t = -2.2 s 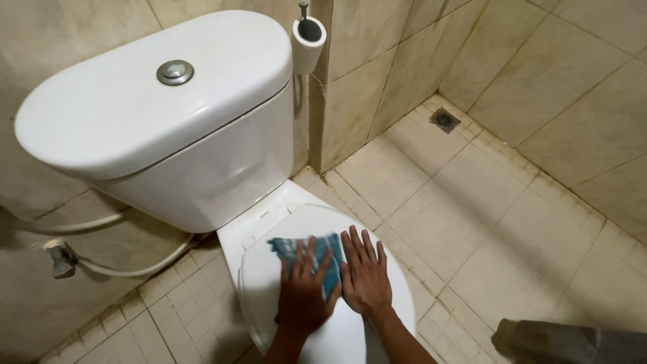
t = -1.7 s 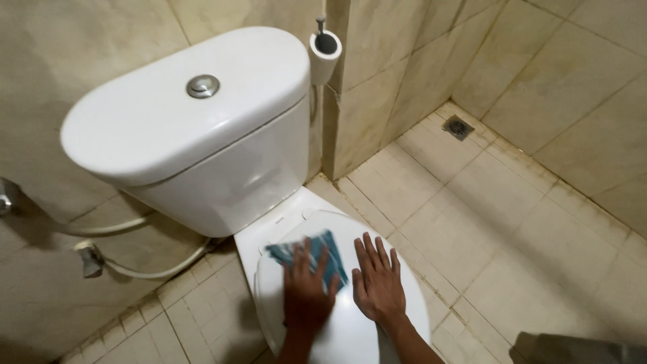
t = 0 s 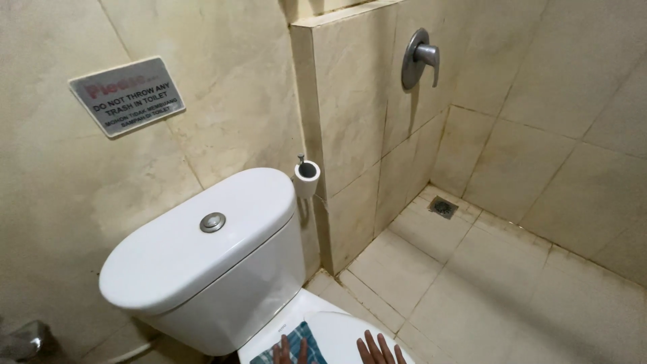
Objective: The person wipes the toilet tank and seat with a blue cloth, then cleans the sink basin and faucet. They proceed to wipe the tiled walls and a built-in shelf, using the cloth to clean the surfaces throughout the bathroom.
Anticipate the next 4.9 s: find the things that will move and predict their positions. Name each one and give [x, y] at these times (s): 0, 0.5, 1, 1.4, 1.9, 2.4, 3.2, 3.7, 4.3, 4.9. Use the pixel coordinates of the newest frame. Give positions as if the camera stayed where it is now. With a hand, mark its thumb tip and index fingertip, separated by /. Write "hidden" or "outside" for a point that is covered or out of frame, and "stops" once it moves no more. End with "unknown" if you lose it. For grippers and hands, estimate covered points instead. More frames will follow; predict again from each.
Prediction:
blue plaid cloth: hidden hidden [297, 351] [324, 353] [332, 351] [280, 346] outside hidden hidden hidden
right hand: outside/[360, 341] outside/[357, 340] [356, 358]/[358, 334] [355, 355]/[358, 333] [362, 352]/[361, 333] outside/[351, 338] outside unknown

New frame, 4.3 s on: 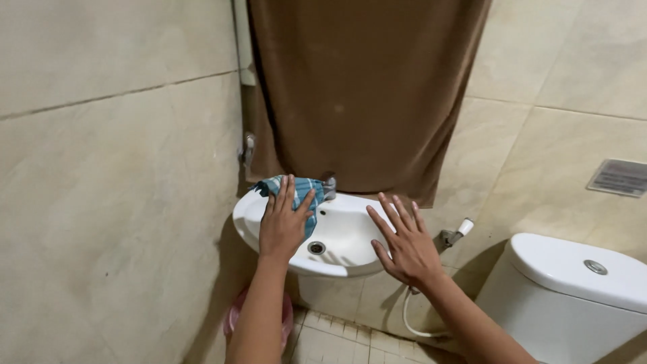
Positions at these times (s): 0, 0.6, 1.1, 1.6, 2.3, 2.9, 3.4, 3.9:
blue plaid cloth: [297, 200] [267, 208] [255, 198] [237, 208] [111, 237] [20, 227] outside outside
left hand: [310, 210]/[312, 188] [282, 221]/[286, 197] [272, 210]/[275, 187] [252, 216]/[257, 192] [97, 236]/[130, 202] outside/[29, 184] outside outside
right hand: [372, 240]/[370, 203] [348, 240]/[342, 205] [349, 233]/[341, 198] [334, 232]/[329, 197] [323, 227]/[317, 192] [297, 234]/[287, 199] [269, 241]/[255, 209] [230, 250]/[205, 217]

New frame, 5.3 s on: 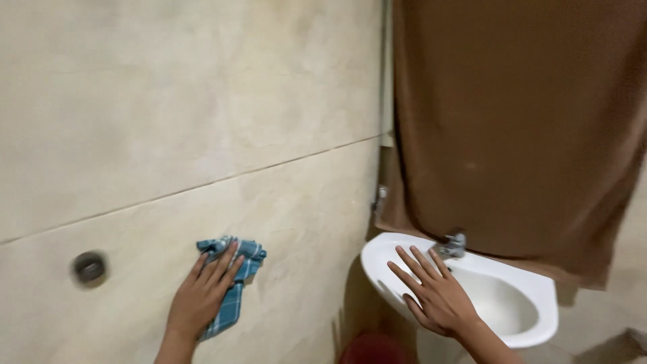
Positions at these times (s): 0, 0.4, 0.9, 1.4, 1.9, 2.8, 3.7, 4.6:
blue plaid cloth: [231, 278] [349, 248] [427, 322] [407, 325] [421, 329] [431, 340] [432, 342] [464, 342]
left hand: [217, 282]/[239, 252] [345, 257]/[353, 233] [413, 313]/[415, 301] [408, 324]/[406, 321] [417, 312]/[415, 315] [411, 314]/[408, 317] [408, 318]/[401, 296] [409, 317]/[402, 294]
right hand: [406, 296]/[389, 260] [465, 305]/[458, 270] [455, 316]/[452, 287] [445, 314]/[438, 290] [430, 315]/[425, 319] [429, 321]/[430, 317] [432, 332]/[438, 336] [463, 324]/[466, 329]

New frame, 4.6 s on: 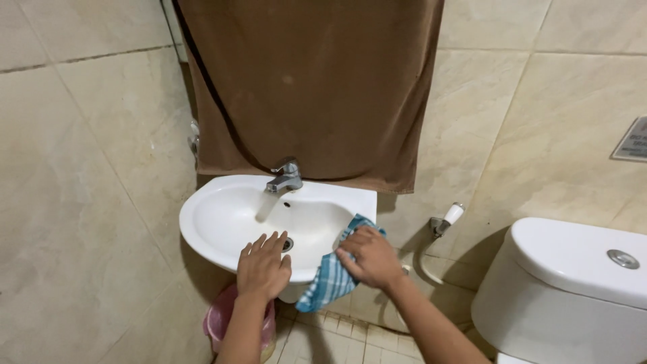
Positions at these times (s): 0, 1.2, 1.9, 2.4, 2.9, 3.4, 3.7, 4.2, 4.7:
blue plaid cloth: [337, 271] [331, 268] [319, 287] [321, 287] [344, 271] [337, 268] [312, 284] [304, 283] [326, 281]
left hand: [286, 256]/[282, 231] [289, 251]/[282, 222] [291, 251]/[285, 223] [289, 251]/[282, 221] [289, 247]/[280, 217] [292, 240]/[278, 211] stops
right hand: [334, 254]/[342, 256] [325, 270]/[328, 234] [311, 286]/[306, 254] [312, 268]/[315, 241] [331, 241]/[333, 221] [326, 232]/[335, 197] [309, 247]/[317, 215] [293, 254]/[299, 217] [315, 240]/[316, 209]

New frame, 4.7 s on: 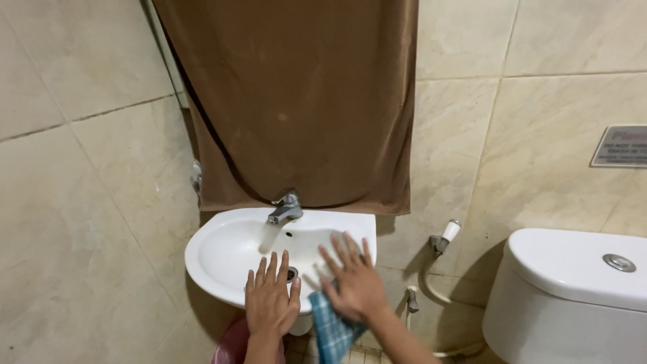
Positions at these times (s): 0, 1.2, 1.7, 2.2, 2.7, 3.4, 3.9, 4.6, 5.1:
blue plaid cloth: [335, 318] [323, 323] [326, 329] [324, 330] [318, 342] [338, 315] [321, 328] [330, 322] [316, 333]
right hand: [321, 275]/[321, 244] [307, 295]/[307, 262] [309, 303]/[306, 271] [307, 301]/[307, 270] [299, 313]/[302, 279] [327, 290]/[328, 285] [311, 298]/[317, 293] [319, 291]/[327, 293] [313, 303]/[320, 304]

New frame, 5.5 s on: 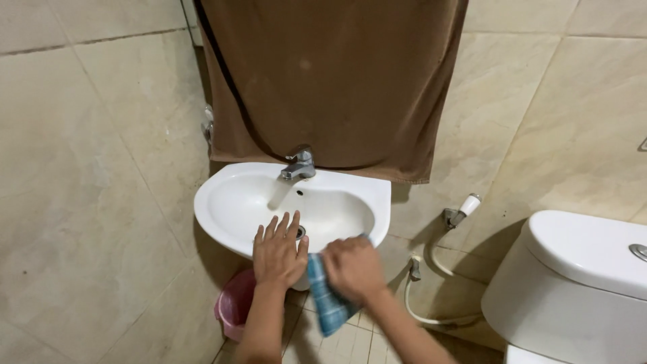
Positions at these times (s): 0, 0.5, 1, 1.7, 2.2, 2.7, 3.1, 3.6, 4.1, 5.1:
blue plaid cloth: [333, 291] [349, 278] [341, 275] [340, 272] [342, 275] [326, 283] [323, 288] [349, 276] [355, 277] [440, 256]
left hand: [306, 235]/[296, 211] [306, 234]/[297, 209] [306, 233]/[298, 209] [300, 237]/[295, 212] [298, 237]/[293, 210] [303, 240]/[296, 212] [304, 240]/[294, 213] [303, 240]/[293, 214] [298, 245]/[287, 219] [309, 252]/[296, 226]
right hand: [329, 249]/[332, 252] [345, 243]/[348, 247] [338, 242]/[347, 252] [337, 243]/[343, 246] [344, 242]/[348, 247] [327, 253]/[335, 262] [324, 255]/[323, 246] [345, 243]/[347, 214] [338, 267]/[338, 228] [451, 251]/[451, 218]

